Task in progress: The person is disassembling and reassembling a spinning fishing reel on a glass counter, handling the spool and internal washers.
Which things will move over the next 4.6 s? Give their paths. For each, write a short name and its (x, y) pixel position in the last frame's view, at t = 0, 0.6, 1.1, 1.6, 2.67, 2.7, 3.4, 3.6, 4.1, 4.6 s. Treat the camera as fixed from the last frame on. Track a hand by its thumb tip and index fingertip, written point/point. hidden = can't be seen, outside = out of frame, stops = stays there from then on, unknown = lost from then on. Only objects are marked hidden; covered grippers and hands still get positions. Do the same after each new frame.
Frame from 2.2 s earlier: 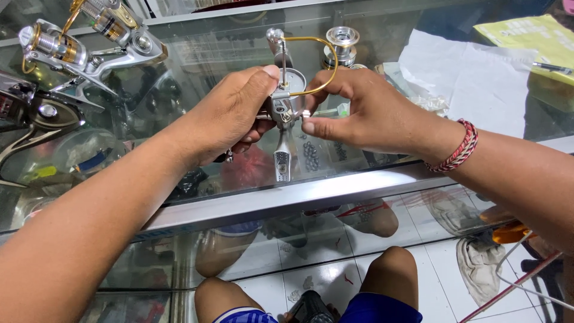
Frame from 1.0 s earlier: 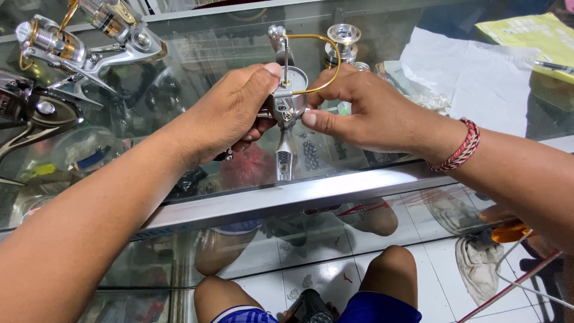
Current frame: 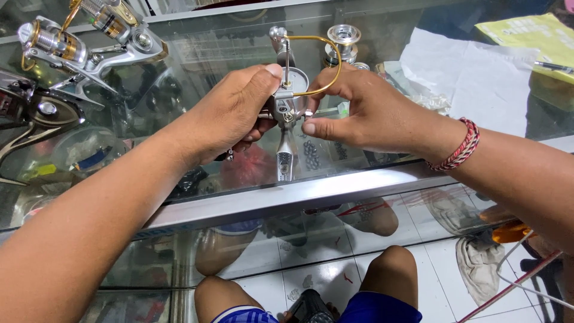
small silver handle screw cap: (309, 113) (308, 111) (309, 113) (308, 113) (310, 115) (309, 115) (311, 115) (311, 116) (310, 113) (301, 138)
right hand: (304, 128)/(312, 114) (304, 119)/(309, 122) (303, 127)/(306, 114) (303, 125)/(306, 115) (304, 128)/(309, 111) (304, 130)/(310, 110) (303, 126)/(304, 116) (302, 131)/(313, 112) (303, 127)/(309, 111) (306, 139)/(307, 130)

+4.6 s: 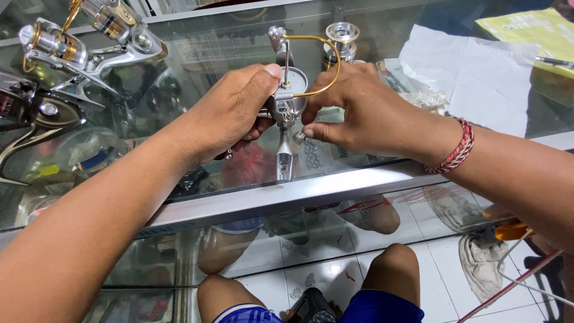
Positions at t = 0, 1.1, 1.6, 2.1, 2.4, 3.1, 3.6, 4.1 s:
silver spinning reel body with gold bail: (289, 99) (318, 56) (334, 54) (307, 60) (315, 61) (291, 83) (277, 99) (262, 76)
reel crank handle with black knob: (230, 151) (259, 104) (236, 80) (249, 116) (259, 122) stops
left hand: (277, 66)/(276, 105) (270, 72)/(280, 54) (240, 46)/(260, 47) (260, 84)/(272, 92) (272, 79)/(278, 78) (304, 102)/(304, 71) (291, 137)/(297, 89) (278, 111)/(282, 68)
right hand: (304, 137)/(305, 128) (328, 137)/(313, 124) (334, 108)/(321, 103) (330, 139)/(309, 125) (327, 142)/(308, 123) (319, 168)/(330, 126) (340, 88)/(346, 94) (431, 120)/(412, 87)

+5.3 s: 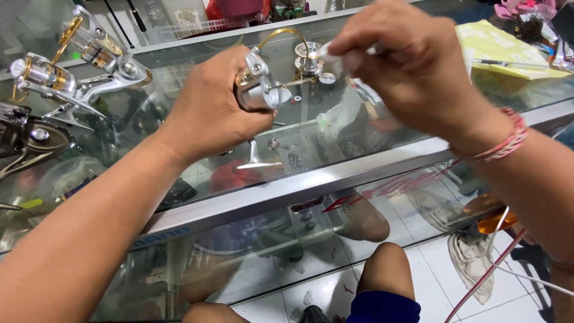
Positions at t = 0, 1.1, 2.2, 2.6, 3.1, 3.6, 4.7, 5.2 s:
silver spinning reel body with gold bail: (257, 93) (265, 101) (236, 78) (233, 78) (239, 84) (241, 82) (240, 82) (235, 77)
crumpled white tissue: (334, 57) (312, 94) (336, 119) (341, 129) stops
small silver toothed washer: (297, 99) (297, 99) (297, 99) (297, 99) (297, 99) (298, 99) (292, 63) (293, 65)
left hand: (267, 108)/(252, 91) (264, 119)/(254, 97) (243, 96)/(227, 79) (255, 98)/(231, 80) (260, 104)/(230, 86) (259, 103)/(237, 85) (258, 100)/(233, 86) (253, 95)/(227, 80)
right hand: (338, 53)/(334, 54) (289, 99)/(291, 99) (315, 125)/(308, 115) (305, 81)/(297, 86) (298, 95)/(291, 97) (302, 93)/(300, 97) (291, 74)/(289, 62) (292, 73)/(285, 62)

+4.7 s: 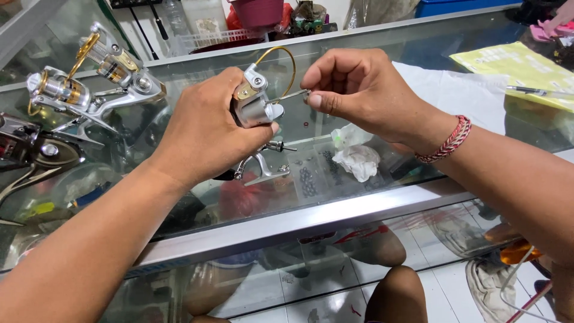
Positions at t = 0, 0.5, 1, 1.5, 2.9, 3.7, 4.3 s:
right hand: (307, 102)/(305, 89) (307, 100)/(301, 88) (309, 90)/(301, 84) (305, 108)/(301, 91) (308, 104)/(300, 86) (309, 97)/(300, 85) (313, 84)/(308, 93)

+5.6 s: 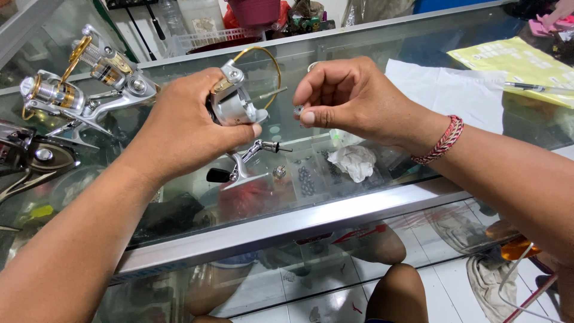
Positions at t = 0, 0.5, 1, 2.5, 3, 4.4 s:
silver spinning reel body with gold bail: (231, 108) (243, 119) (248, 127) (263, 122) (221, 91) (246, 112)
left hand: (257, 132)/(244, 108) (261, 144)/(249, 129) (268, 150)/(259, 133) (276, 138)/(247, 123) (250, 110)/(214, 96) (267, 130)/(235, 115)
right hand: (299, 120)/(297, 106) (305, 106)/(300, 100) (305, 113)/(300, 115) (288, 134)/(279, 101) (305, 118)/(296, 115) (310, 121)/(309, 126)

